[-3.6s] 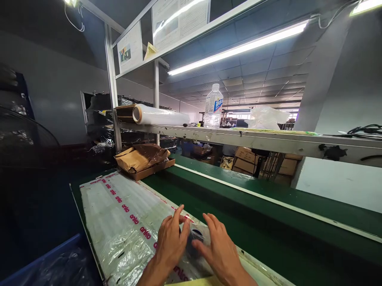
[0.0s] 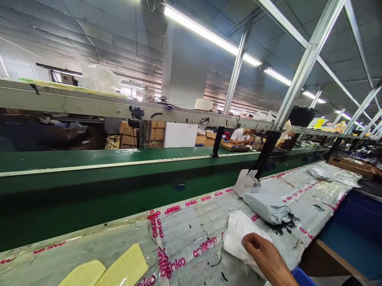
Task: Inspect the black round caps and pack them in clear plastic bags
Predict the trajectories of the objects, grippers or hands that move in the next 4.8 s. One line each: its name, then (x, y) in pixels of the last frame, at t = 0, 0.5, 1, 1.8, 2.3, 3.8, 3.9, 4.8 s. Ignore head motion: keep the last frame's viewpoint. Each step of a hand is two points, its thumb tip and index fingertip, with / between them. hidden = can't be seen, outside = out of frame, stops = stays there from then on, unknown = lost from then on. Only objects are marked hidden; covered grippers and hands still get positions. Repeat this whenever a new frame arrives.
clear plastic bag: (240, 237) (246, 229) (149, 236) outside outside outside outside outside
right hand: (244, 239)/(244, 248) (252, 214)/(250, 216) (158, 213)/(160, 218) outside/(23, 276) outside outside unknown

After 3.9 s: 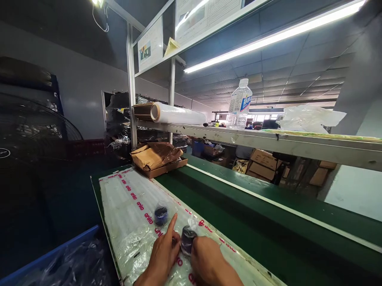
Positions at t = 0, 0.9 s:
left hand: (177, 240)/(177, 213) (178, 219)/(181, 206)

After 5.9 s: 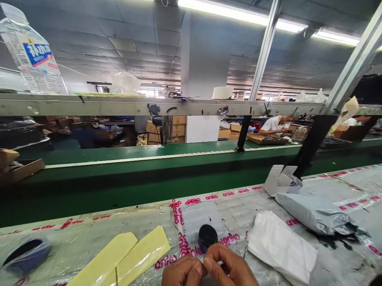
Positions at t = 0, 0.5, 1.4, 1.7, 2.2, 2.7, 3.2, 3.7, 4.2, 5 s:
black round cap with blue rim: (208, 238) (208, 238) (212, 244) (211, 244) (212, 245) (213, 245) (212, 245) (213, 244) (213, 242) (209, 235)

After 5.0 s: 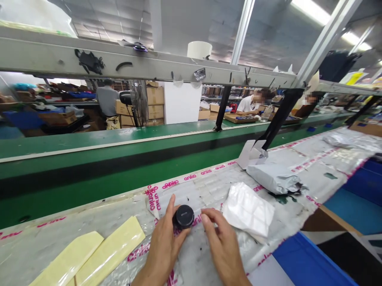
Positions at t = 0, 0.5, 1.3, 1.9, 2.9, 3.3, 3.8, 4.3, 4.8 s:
clear plastic bag: hidden hidden (239, 217) (246, 210) (196, 203) (183, 196) (181, 205) (180, 213) (182, 216)
left hand: (184, 224)/(173, 195) (167, 213)/(160, 200) (237, 240)/(234, 213) (249, 216)/(240, 193) (175, 204)/(187, 184) (166, 198)/(175, 182) (165, 211)/(174, 193) (164, 222)/(168, 194) (165, 227)/(166, 194)
right hand: (208, 213)/(202, 212) (237, 224)/(234, 219) (245, 215)/(243, 217) (249, 208)/(251, 220) (206, 198)/(204, 193) (192, 190)/(190, 193) (195, 206)/(191, 209) (196, 223)/(190, 227) (199, 229)/(191, 231)

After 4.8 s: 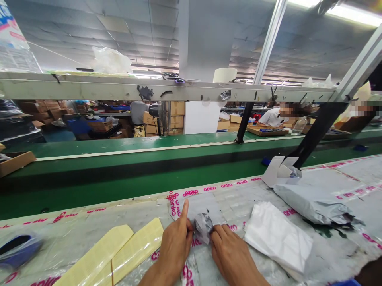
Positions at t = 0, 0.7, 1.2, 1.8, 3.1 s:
black round cap with blue rim: (202, 228) (199, 227) (202, 225) (211, 226) (207, 221)
clear plastic bag: (202, 226) (201, 225) (202, 223) (212, 228) (205, 216)
left hand: (186, 233)/(188, 200) (195, 238)/(189, 201) (200, 235)/(190, 202) (203, 221)/(197, 196) (208, 236)/(195, 200)
right hand: (219, 243)/(211, 243) (222, 238)/(217, 213) (212, 239)/(212, 214) (225, 215)/(219, 212) (215, 207)/(214, 217)

